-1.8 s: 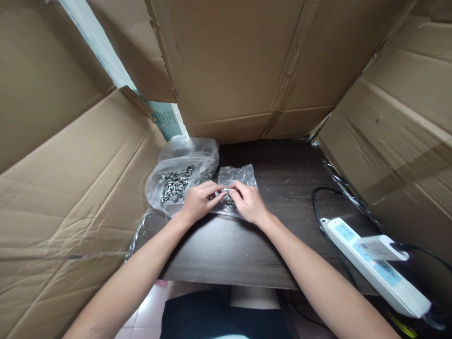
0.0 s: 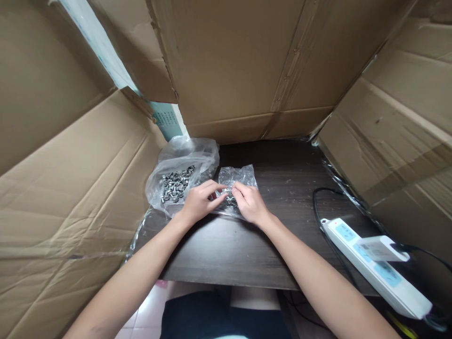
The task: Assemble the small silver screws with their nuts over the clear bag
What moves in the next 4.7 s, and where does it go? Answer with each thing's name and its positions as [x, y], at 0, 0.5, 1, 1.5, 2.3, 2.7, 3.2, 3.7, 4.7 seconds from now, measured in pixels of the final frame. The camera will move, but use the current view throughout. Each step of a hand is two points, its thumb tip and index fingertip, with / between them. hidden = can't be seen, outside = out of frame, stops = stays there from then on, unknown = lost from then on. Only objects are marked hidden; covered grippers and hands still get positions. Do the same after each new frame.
right hand: [233, 188]/[234, 199] [232, 189]/[234, 199] [232, 189]/[231, 196] [231, 189]/[229, 196] [231, 190]/[227, 194] [232, 189]/[227, 193] [232, 189]/[227, 194] [231, 189]/[228, 195] [230, 189]/[229, 197]

